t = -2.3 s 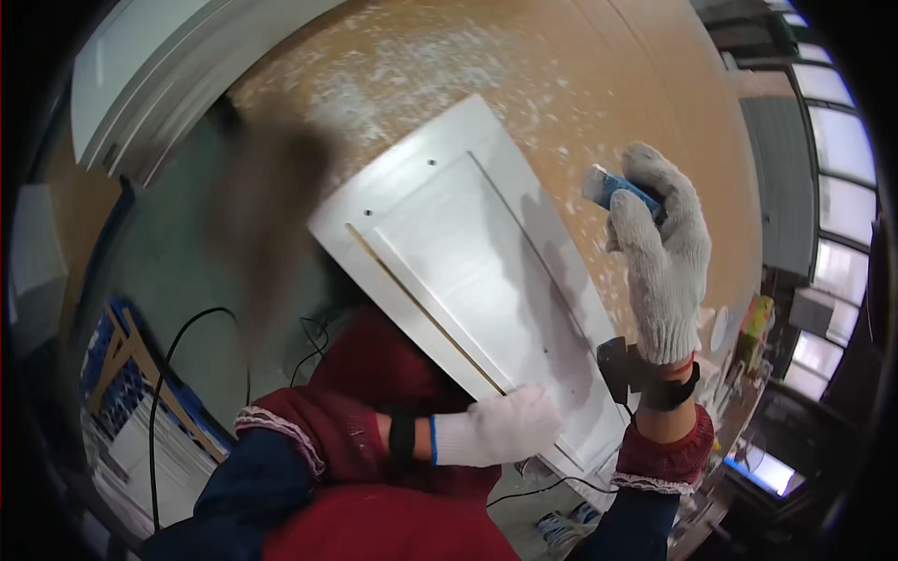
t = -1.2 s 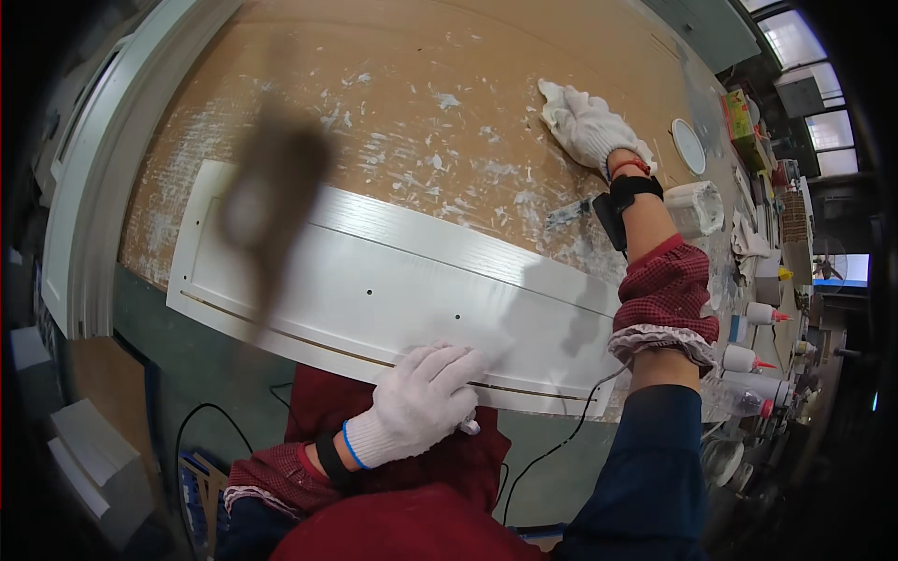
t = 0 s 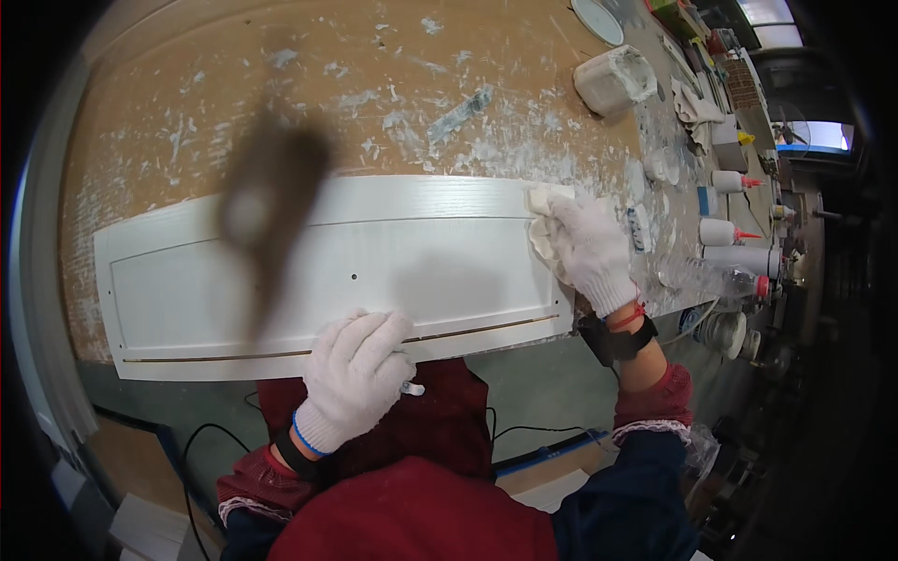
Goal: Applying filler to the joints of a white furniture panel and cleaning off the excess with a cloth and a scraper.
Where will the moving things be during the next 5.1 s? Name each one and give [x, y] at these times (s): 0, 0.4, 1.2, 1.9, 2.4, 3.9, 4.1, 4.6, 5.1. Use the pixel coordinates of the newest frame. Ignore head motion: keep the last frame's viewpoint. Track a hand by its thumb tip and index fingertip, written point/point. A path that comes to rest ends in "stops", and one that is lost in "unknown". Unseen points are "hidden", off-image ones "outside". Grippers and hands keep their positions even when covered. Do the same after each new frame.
small blue scraper: [411, 388] [415, 386] [404, 379] [390, 370] [393, 369] [379, 373] [382, 369] [388, 373] [391, 366]
off-white cloth: [547, 231] [556, 242] [563, 204] [562, 215] [604, 319] [613, 312] [614, 303] [608, 301] [562, 309]
left hand: [398, 366]/[391, 369] [399, 366]/[394, 367] [396, 362]/[393, 363] [390, 354]/[388, 354] [392, 350]/[392, 352] [385, 359]/[375, 360] [392, 357]/[378, 355] [396, 361]/[381, 356] [394, 351]/[385, 353]
right hand: [552, 219]/[548, 197] [561, 225]/[552, 200] [551, 167]/[562, 173] [553, 176]/[551, 168] [529, 308]/[531, 301] [543, 322]/[546, 319] [539, 318]/[544, 316] [542, 312]/[545, 300] [550, 283]/[550, 271]

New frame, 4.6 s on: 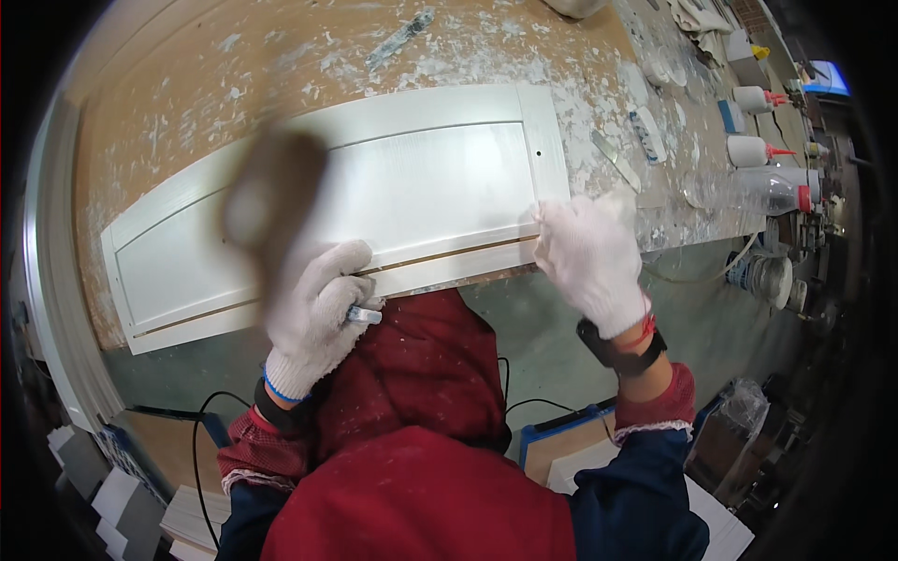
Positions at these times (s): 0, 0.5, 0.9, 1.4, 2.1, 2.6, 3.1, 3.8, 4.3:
small blue scraper: [362, 316] [365, 307] [363, 305] [369, 308] [369, 305] [370, 303] [374, 303] [368, 300] [335, 316]
off-white cloth: [610, 209] [552, 219] [610, 218] [629, 191] [638, 225] [604, 250] [575, 305] stops
left hand: [372, 303]/[350, 297] [369, 291]/[354, 292] [368, 289]/[356, 289] [371, 295]/[357, 294] [369, 289]/[357, 288] [371, 287]/[360, 290] [371, 284]/[362, 289] [365, 284]/[355, 283] [338, 304]/[324, 302]
right hand: [543, 237]/[542, 221] [544, 199]/[543, 186] [559, 239]/[555, 214] [560, 218]/[556, 208] [566, 251]/[562, 235] [535, 269]/[530, 250] [560, 270]/[562, 249] [579, 253]/[584, 228] [575, 256]/[578, 235]

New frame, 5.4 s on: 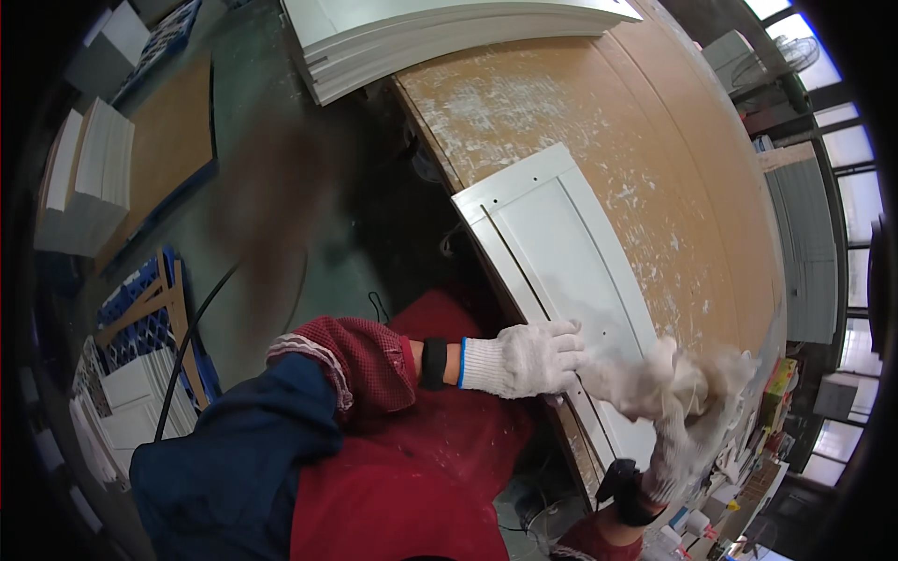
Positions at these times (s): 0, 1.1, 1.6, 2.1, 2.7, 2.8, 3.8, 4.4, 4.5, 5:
off-white cloth: [695, 381] [559, 216] [534, 224] [504, 218] [481, 210] [473, 215] [506, 182] [490, 198] [538, 181] [538, 185]
left hand: [549, 395]/[552, 375] [557, 406]/[573, 382] [570, 404]/[578, 386] [556, 350]/[575, 354] [564, 391]/[571, 377] [564, 393]/[572, 380] [562, 388]/[561, 379] [557, 391]/[561, 381] [560, 388]/[565, 378] [564, 396]/[576, 376]
right hand: [651, 396]/[704, 360] [517, 265]/[514, 248] [530, 220]/[528, 207] [512, 229]/[513, 219] [488, 208]/[488, 197] [479, 211]/[481, 200] [494, 191]/[500, 188] [497, 190]/[508, 191] [525, 173]/[536, 172] [493, 225]/[482, 202]

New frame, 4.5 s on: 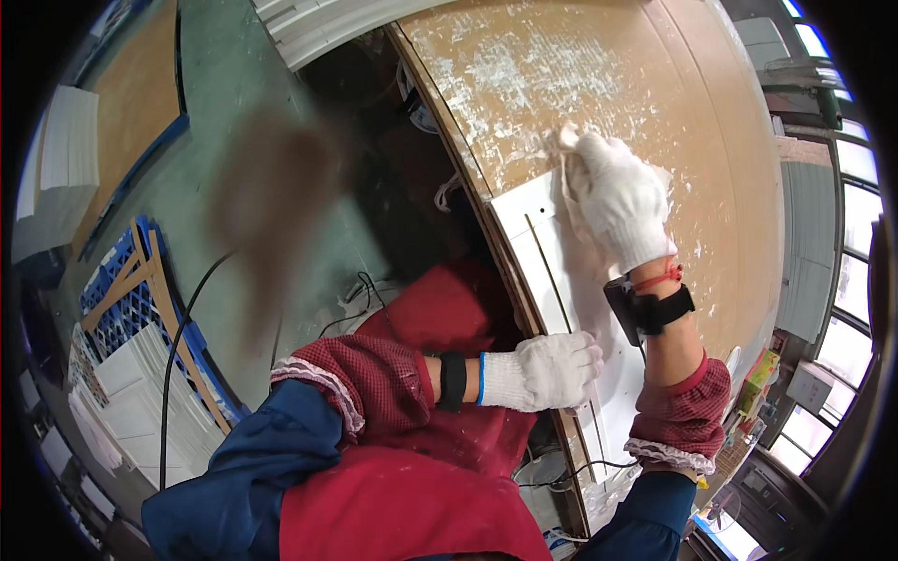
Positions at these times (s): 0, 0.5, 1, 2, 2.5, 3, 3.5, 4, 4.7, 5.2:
off-white cloth: [572, 175] [579, 191] [574, 177] [621, 256] [592, 193] [573, 183] [616, 211] [599, 200] [618, 227] [659, 234]
left hand: [563, 385]/[569, 375] [564, 385]/[578, 367] [581, 367]/[590, 382] [572, 390]/[572, 386] [571, 391]/[575, 379] [569, 395]/[570, 386] [563, 392]/[569, 381] [552, 387]/[561, 376] [558, 383]/[565, 375] [556, 392]/[561, 383]
right hand: [560, 164]/[571, 162] [518, 231]/[507, 201] [507, 231]/[501, 203] [599, 200]/[600, 188] [523, 209]/[522, 201] [560, 164]/[564, 159] [618, 161]/[623, 163] [520, 212]/[512, 185] [623, 175]/[623, 166] [672, 184]/[673, 179]

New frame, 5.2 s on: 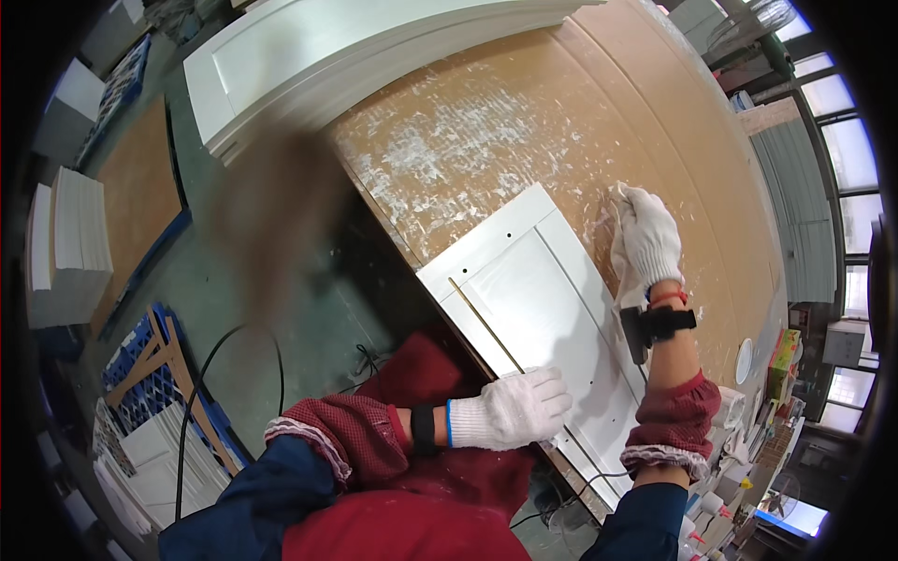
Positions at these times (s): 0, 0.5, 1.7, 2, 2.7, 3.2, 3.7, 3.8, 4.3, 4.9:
small blue scraper: hidden [525, 400] [524, 419] [525, 419] [522, 416] [512, 406] [517, 446] [524, 431] hidden hidden
off-white cloth: [622, 252] [663, 244] [663, 244] [663, 244] [663, 244] [663, 244] [663, 244] [663, 244] [663, 244] [673, 229]
left hand: [537, 428]/[539, 419] [546, 422]/[544, 404] [523, 423]/[541, 385] [515, 426]/[544, 387] [519, 416]/[538, 389] [514, 410]/[530, 385] [521, 435]/[537, 414] [522, 431]/[536, 407] [535, 413]/[552, 392] [536, 418]/[553, 387]
right hand: [619, 199]/[622, 194] [617, 327]/[636, 280] [484, 297]/[455, 252] [476, 302]/[442, 263] [471, 311]/[436, 266] [483, 317]/[463, 297] [484, 297]/[463, 250] [474, 300]/[447, 256] [501, 250]/[471, 211] [651, 257]/[654, 242]

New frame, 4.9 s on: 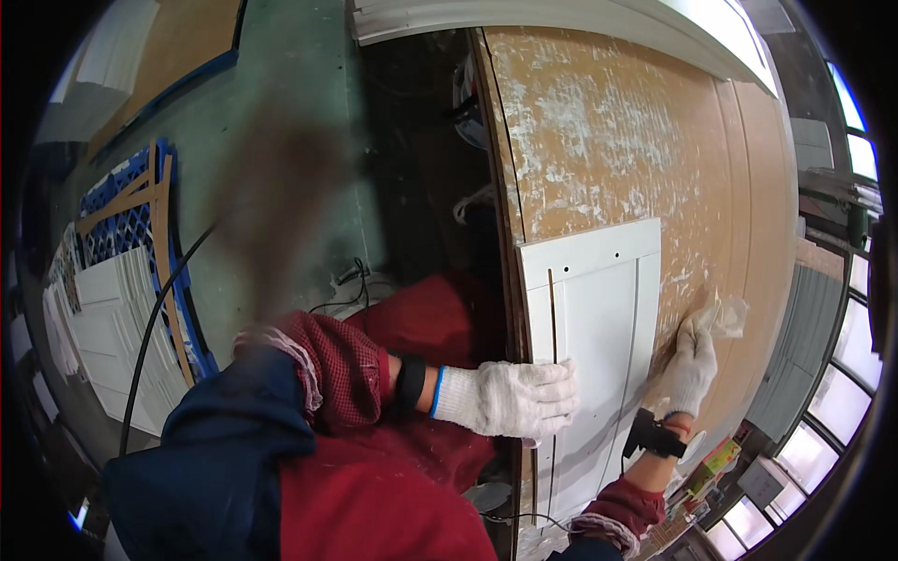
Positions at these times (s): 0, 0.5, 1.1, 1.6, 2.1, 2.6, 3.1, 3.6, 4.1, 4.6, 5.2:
small blue scraper: hidden hidden hidden hidden [534, 442] [558, 396] [620, 396] [592, 306] [583, 296] [583, 294] [687, 291]
off-white cloth: [716, 320] [627, 232] [616, 200] [641, 223] [720, 353] [705, 354] stops
left hand: [531, 428]/[562, 408] [532, 436]/[555, 418] [537, 429]/[558, 417] [528, 435]/[544, 419] [536, 450]/[570, 429] [568, 429]/[586, 385] [532, 430]/[560, 418] [535, 408]/[556, 404] [539, 399]/[566, 397] [541, 407]/[553, 405] [541, 415]/[564, 410]
right hand: [686, 331]/[694, 318] [553, 302]/[548, 288] [549, 266]/[544, 252] [571, 252]/[568, 241] [722, 396]/[736, 386] [512, 427]/[574, 398] [614, 412]/[637, 376] [590, 328]/[603, 286] [590, 322]/[589, 278] [591, 321]/[589, 274] [680, 300]/[689, 278]

